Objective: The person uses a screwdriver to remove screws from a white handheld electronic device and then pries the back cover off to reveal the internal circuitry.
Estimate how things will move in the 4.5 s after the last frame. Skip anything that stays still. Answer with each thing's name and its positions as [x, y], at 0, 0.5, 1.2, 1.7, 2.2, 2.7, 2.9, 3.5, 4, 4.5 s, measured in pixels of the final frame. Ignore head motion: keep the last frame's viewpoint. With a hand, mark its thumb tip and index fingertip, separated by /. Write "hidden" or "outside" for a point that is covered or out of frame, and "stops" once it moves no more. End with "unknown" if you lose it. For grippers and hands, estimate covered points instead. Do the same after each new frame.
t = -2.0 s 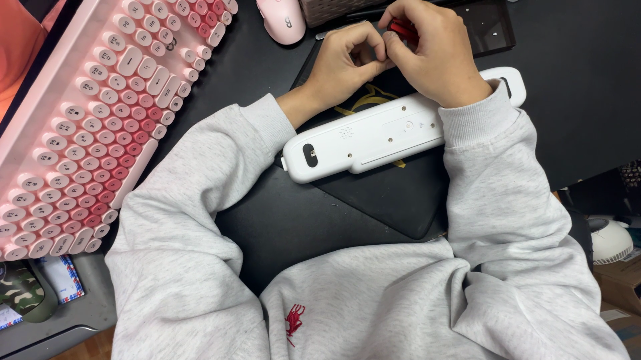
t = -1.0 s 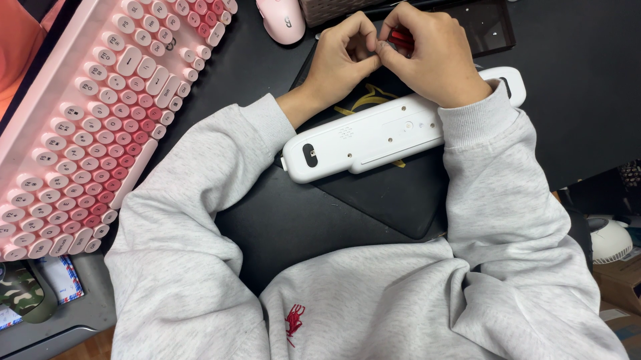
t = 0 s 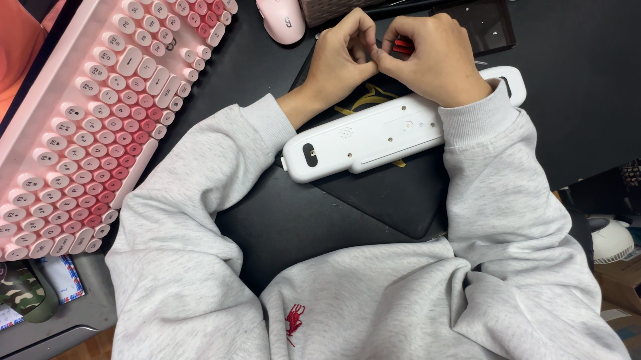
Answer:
red-handled screwdriver: [403, 46] [404, 43] [404, 41] [403, 43] [402, 46] [403, 44] [411, 39] [485, 22] [480, 31] [479, 30]
left hand: [382, 59]/[368, 48] [382, 52]/[369, 48] [379, 51]/[367, 43] [377, 52]/[368, 41] [376, 52]/[371, 40] [380, 53]/[373, 41] [386, 55]/[374, 42] [396, 62]/[384, 53] [396, 62]/[383, 58] [396, 70]/[387, 61]
right hand: [379, 52]/[388, 59] [387, 43]/[388, 50] [379, 43]/[390, 48] [379, 44]/[385, 47] [382, 46]/[381, 48] [389, 47]/[383, 48] [398, 41]/[390, 42] [457, 28]/[467, 35] [450, 51]/[449, 49] [448, 43]/[451, 46]

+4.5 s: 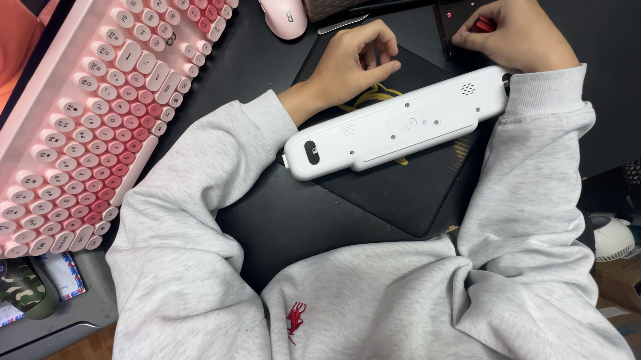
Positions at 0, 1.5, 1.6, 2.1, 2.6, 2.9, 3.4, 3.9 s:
red-handled screwdriver: [485, 25] [408, 64] [406, 65] [402, 71] stops
white electronic device body: [404, 128] [343, 130] [342, 130] [320, 116] [316, 115] [319, 118] [319, 117] [333, 118]
white back cover: [405, 121] [343, 127] [342, 127] [320, 113] [316, 112] [319, 115] [319, 114] [333, 114]
left hand: [400, 66]/[391, 57] [366, 172]/[392, 91] [373, 169]/[396, 91] [351, 148]/[365, 82] [351, 146]/[365, 83] [354, 150]/[369, 87] [354, 148]/[373, 86] [366, 147]/[397, 78]
right hand: [453, 38]/[456, 41] [412, 72]/[388, 47] [409, 71]/[385, 47] [399, 67]/[385, 56] [392, 137]/[391, 79] [389, 134]/[398, 99] [389, 135]/[409, 111] [407, 137]/[427, 113]

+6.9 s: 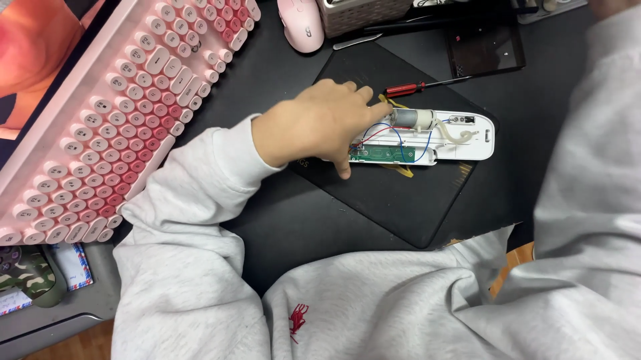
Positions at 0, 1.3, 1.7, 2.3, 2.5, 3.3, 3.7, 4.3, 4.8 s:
red-handled screwdriver: [416, 87] [416, 87] [416, 87] [421, 68] [436, 48] [385, 144] [381, 141] stops
white electronic device body: [379, 134] [379, 135] [379, 134] [381, 136] [406, 135] [427, 128] stops
left hand: [342, 179]/[386, 111] [338, 161]/[387, 109] [336, 160]/[388, 109] [342, 165]/[389, 112] [367, 167]/[412, 111] [330, 134]/[331, 124] [323, 131]/[331, 123] [339, 138]/[339, 129] [350, 138]/[344, 118]

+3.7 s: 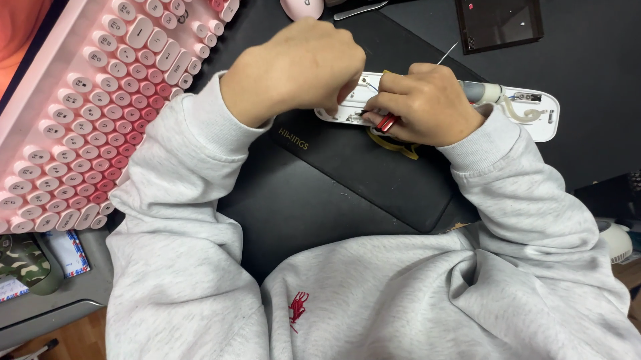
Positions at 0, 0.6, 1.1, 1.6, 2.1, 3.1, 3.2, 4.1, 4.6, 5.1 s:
red-handled screwdriver: [388, 121] [381, 120] [384, 120] [383, 120] [381, 121] [380, 127] [380, 130] [380, 138] stops
left hand: [325, 110]/[333, 101] [342, 118]/[341, 108] [353, 118]/[347, 96] [355, 110]/[347, 95] [365, 110]/[343, 92] [358, 114]/[348, 93] [356, 108]/[347, 93] [346, 100]/[342, 90] [324, 96]/[323, 96] [317, 94]/[321, 93]
right hand: [364, 113]/[373, 107] [364, 108]/[372, 103] [365, 108]/[377, 104] [363, 109]/[375, 104] [360, 110]/[371, 105] [357, 115]/[372, 109] [361, 115]/[371, 111] [359, 123]/[369, 116] [358, 120]/[376, 119] [358, 120]/[378, 121]

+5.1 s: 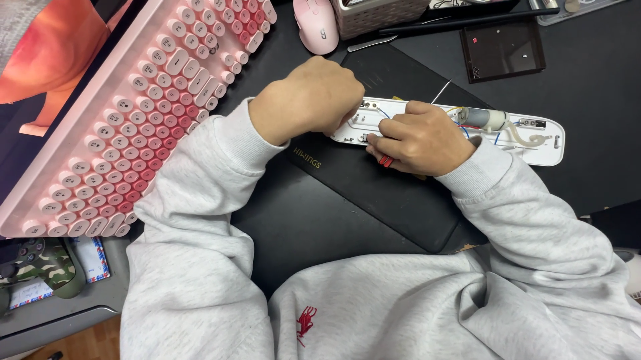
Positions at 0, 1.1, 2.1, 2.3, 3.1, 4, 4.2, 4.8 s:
left hand: [329, 118]/[333, 117] [336, 123]/[336, 115] [346, 127]/[340, 118] [354, 127]/[339, 116] [367, 119]/[347, 114] [371, 111]/[371, 115] [367, 113]/[364, 117] [366, 132]/[358, 130]

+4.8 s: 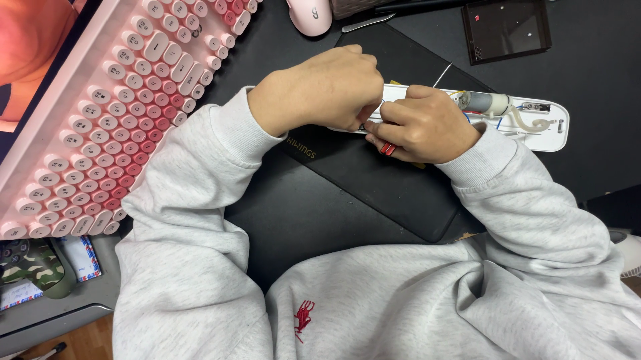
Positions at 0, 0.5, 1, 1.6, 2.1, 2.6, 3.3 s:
red-handled screwdriver: [389, 148] [388, 148] [388, 149] [388, 148] [388, 148] [398, 144] [413, 107]
right hand: [367, 133]/[379, 129] [367, 132]/[383, 130] [367, 132]/[386, 131] [365, 132]/[380, 129] [368, 133]/[378, 128] [372, 131]/[383, 127] [423, 119]/[401, 83]

